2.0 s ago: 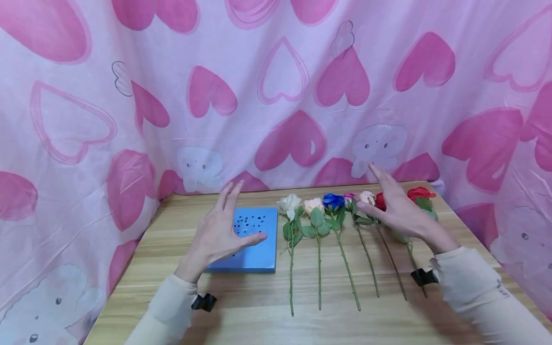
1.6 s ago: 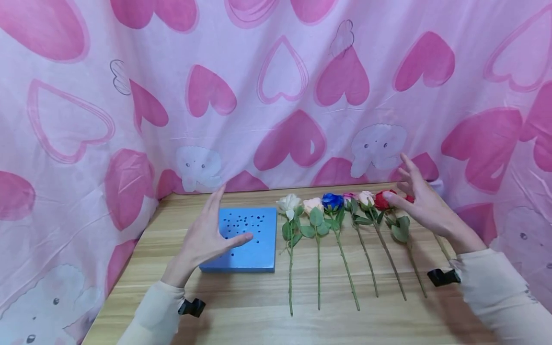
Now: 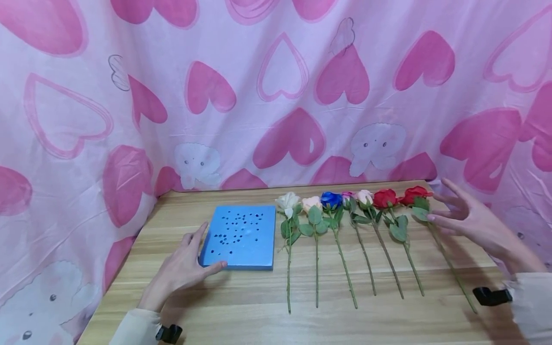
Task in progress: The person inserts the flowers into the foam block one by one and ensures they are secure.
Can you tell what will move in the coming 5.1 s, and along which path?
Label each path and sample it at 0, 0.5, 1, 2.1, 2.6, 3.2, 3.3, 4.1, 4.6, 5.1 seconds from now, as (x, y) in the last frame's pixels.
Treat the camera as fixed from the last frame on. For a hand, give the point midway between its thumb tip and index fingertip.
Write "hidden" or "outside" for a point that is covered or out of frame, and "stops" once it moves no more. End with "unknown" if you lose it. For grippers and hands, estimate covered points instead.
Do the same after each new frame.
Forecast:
red rose with wide open bloom: (436, 234) (436, 234) (436, 234) (439, 232) (430, 228) (429, 227) (432, 228) (445, 218) (440, 209) (436, 187)
right hand: (442, 198) (444, 210) (443, 223) (441, 242) (442, 243) (444, 241) (446, 240) (446, 227) (441, 213) (436, 196)

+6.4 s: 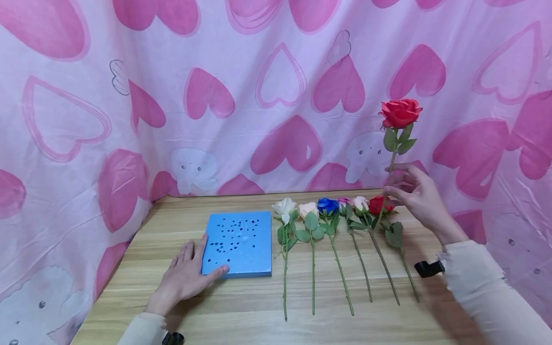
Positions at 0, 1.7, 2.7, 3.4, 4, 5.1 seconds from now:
red rose with wide open bloom: (392, 161) (341, 156) (320, 154) (312, 152) (300, 153) (275, 156)
right hand: (388, 180) (338, 172) (319, 170) (310, 167) (298, 168) (274, 171)

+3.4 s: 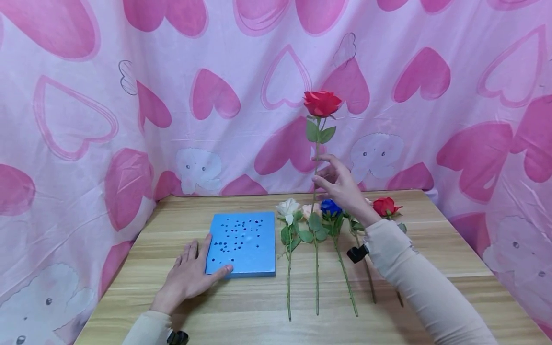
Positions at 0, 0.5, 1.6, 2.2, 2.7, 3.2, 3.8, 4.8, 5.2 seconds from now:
red rose with wide open bloom: (317, 153) (305, 154) (280, 156) (266, 157) (256, 158) (245, 158) (231, 161) (219, 167) (218, 166)
right hand: (315, 168) (303, 168) (279, 171) (265, 173) (255, 175) (243, 175) (230, 178) (217, 182) (216, 181)

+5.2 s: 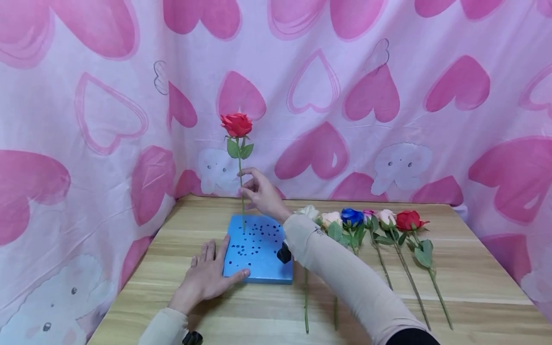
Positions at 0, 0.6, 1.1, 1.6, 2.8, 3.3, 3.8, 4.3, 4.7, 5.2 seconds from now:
right hand: (237, 184) (238, 183) (238, 187) (239, 189) (241, 187) (249, 182) (260, 177) (278, 172) (290, 167) (306, 160)

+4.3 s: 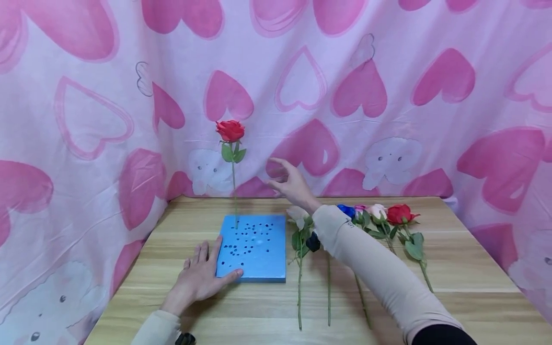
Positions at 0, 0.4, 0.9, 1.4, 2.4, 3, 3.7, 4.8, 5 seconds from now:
right hand: (268, 171) (279, 166) (295, 158) (314, 156) (344, 157) (364, 156) (389, 160) (424, 168) (431, 170)

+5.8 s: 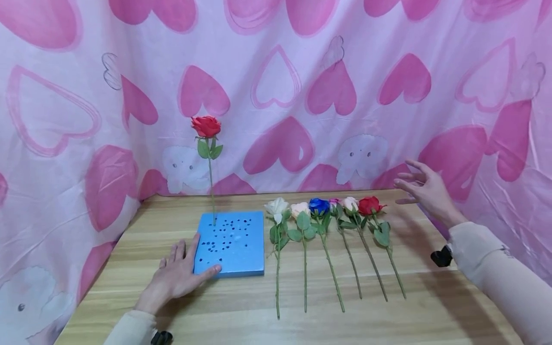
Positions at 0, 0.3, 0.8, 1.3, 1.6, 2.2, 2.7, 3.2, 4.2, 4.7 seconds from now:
right hand: (405, 171) (406, 173) (407, 182) (402, 197) (401, 205) (398, 214) (395, 219) (391, 232) (390, 242) (394, 241)

